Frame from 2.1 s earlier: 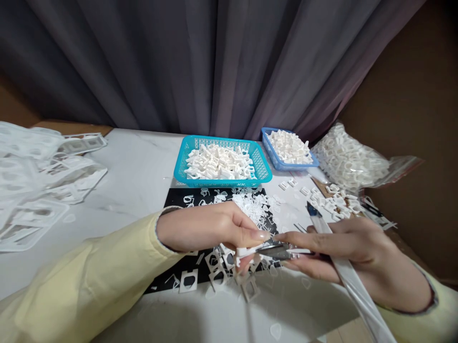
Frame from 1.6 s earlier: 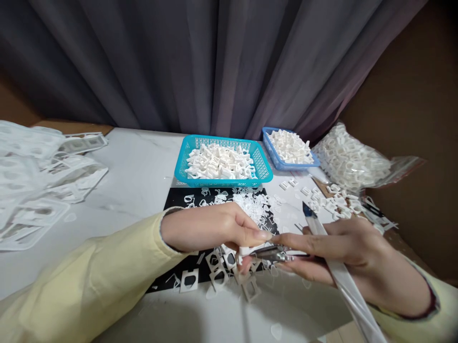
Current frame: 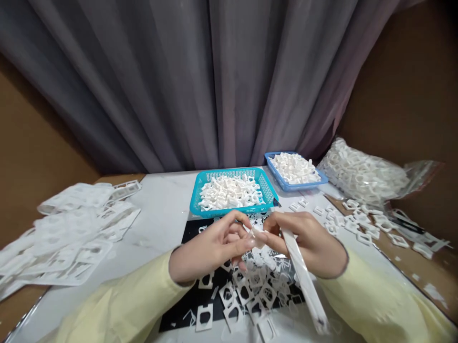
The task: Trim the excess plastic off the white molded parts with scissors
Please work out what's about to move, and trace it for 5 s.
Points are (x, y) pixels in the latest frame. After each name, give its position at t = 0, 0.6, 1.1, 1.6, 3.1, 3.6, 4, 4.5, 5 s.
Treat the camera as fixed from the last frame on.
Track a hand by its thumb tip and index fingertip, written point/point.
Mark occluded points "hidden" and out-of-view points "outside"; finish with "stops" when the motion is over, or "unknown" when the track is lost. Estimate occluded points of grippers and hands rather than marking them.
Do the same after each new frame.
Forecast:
small white molded plastic part: (255, 235) (261, 230) (249, 219) (248, 222) (257, 236) stops
long craft knife with white wrapped handle: (303, 276) (324, 259) (289, 226) (323, 197) (312, 213) (314, 243) (320, 215) (318, 216) (319, 227)
left hand: (263, 242)/(254, 235) (259, 235)/(263, 232) (252, 220)/(248, 219) (244, 230)/(252, 216) (256, 233)/(259, 233) (259, 232)/(258, 233) (256, 235)/(258, 235) (255, 233)/(257, 232) (258, 231)/(256, 232)
right hand: (259, 237)/(266, 243) (269, 226)/(270, 241) (253, 215)/(257, 237) (291, 184)/(268, 198) (265, 219)/(278, 231) (265, 228)/(270, 238) (268, 212)/(278, 223) (265, 221)/(277, 231) (264, 224)/(279, 237)

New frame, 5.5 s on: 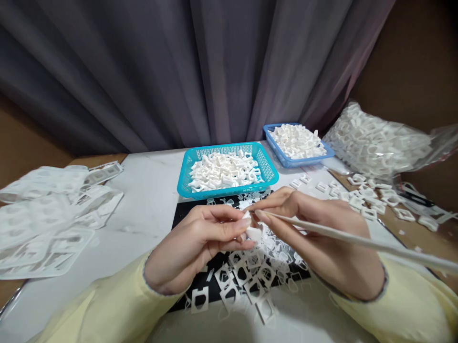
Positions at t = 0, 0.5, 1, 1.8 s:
long craft knife with white wrapped handle: (347, 237) (322, 263) (367, 217) (310, 245)
left hand: (254, 224)/(253, 224) (258, 227)/(259, 229) (255, 227)/(256, 230) (253, 247)/(269, 246)
right hand: (266, 218)/(279, 238) (264, 212)/(266, 230) (272, 217)/(291, 233) (291, 235)/(286, 224)

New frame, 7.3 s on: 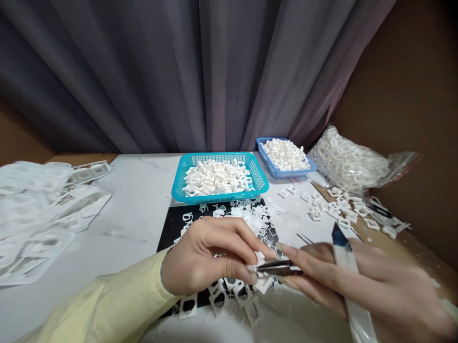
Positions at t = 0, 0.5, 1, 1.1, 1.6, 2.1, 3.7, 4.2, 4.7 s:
small white molded plastic part: (260, 271) (259, 273) (258, 255) (258, 253) (255, 255) (255, 254) (262, 268) (261, 262) (249, 234)
small thread snip scissors: hidden hidden hidden (287, 263) (276, 265) (275, 266) hidden (299, 213) (271, 226)
long craft knife with white wrapped handle: hidden hidden hidden (364, 287) (364, 291) (363, 290) hidden (358, 276) (337, 218)
left hand: (258, 280)/(272, 272) (259, 280)/(268, 267) (255, 262)/(266, 261) (247, 254)/(266, 262) (244, 256)/(262, 258) (237, 258)/(258, 255) (260, 274)/(269, 268) (258, 265)/(266, 262) (248, 231)/(256, 233)

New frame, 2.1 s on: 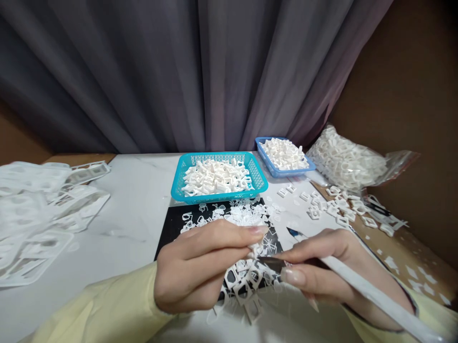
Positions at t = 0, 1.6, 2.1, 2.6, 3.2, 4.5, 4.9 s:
small white molded plastic part: (255, 252) (262, 265) (262, 259) (249, 232) (245, 220) (242, 225) (241, 223)
small thread snip scissors: (275, 263) hidden (298, 211) (271, 225) (271, 225) hidden hidden
long craft knife with white wrapped handle: (361, 285) hidden (356, 272) (335, 216) (321, 201) (308, 224) (293, 249)
left hand: (237, 255)/(259, 252) (261, 271)/(269, 264) (259, 263)/(266, 259) (248, 229)/(256, 231) (246, 223)/(247, 225) stops

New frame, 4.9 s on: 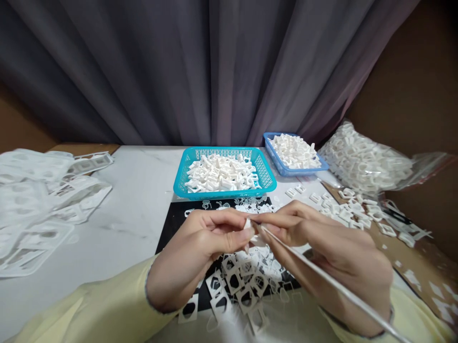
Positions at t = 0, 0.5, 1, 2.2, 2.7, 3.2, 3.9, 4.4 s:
long craft knife with white wrapped handle: (326, 276) (356, 251) (356, 241) (317, 279) (303, 282) (361, 233) (361, 252) (354, 265)
left hand: (258, 235)/(263, 235) (258, 229)/(264, 234) (259, 230)/(257, 239) (255, 230)/(253, 236) (257, 228)/(262, 231) (261, 232)/(262, 241) (259, 233)/(257, 239) (257, 231)/(259, 238)
right hand: (272, 238)/(280, 270) (276, 236)/(299, 257) (274, 233)/(297, 252) (272, 243)/(280, 272) (265, 223)/(267, 239) (276, 229)/(306, 250) (273, 238)/(289, 258) (272, 228)/(274, 236)

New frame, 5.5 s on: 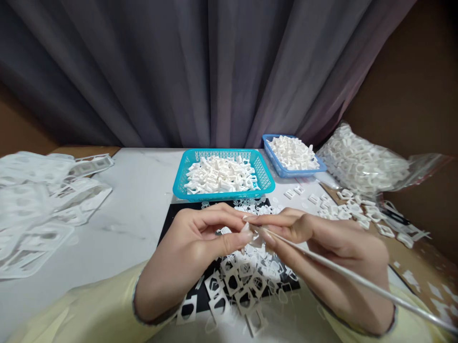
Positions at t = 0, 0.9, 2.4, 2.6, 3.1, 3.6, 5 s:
small white molded plastic part: (252, 234) (258, 232) (260, 221) (257, 230) (245, 226) (249, 233) (252, 243)
long craft knife with white wrapped handle: (347, 273) (385, 236) (381, 260) (380, 247) (357, 241) (350, 256) (341, 235)
left hand: (255, 234)/(256, 240) (254, 238)/(253, 245) (254, 227)/(253, 222) (255, 213)/(263, 231) (249, 208)/(253, 229) (243, 203)/(250, 233) (256, 249)/(244, 261)
right hand: (270, 243)/(282, 262) (286, 221)/(312, 245) (288, 231)/(294, 253) (280, 233)/(301, 257) (271, 240)/(295, 261) (269, 246)/(267, 261) (265, 258)/(279, 270)

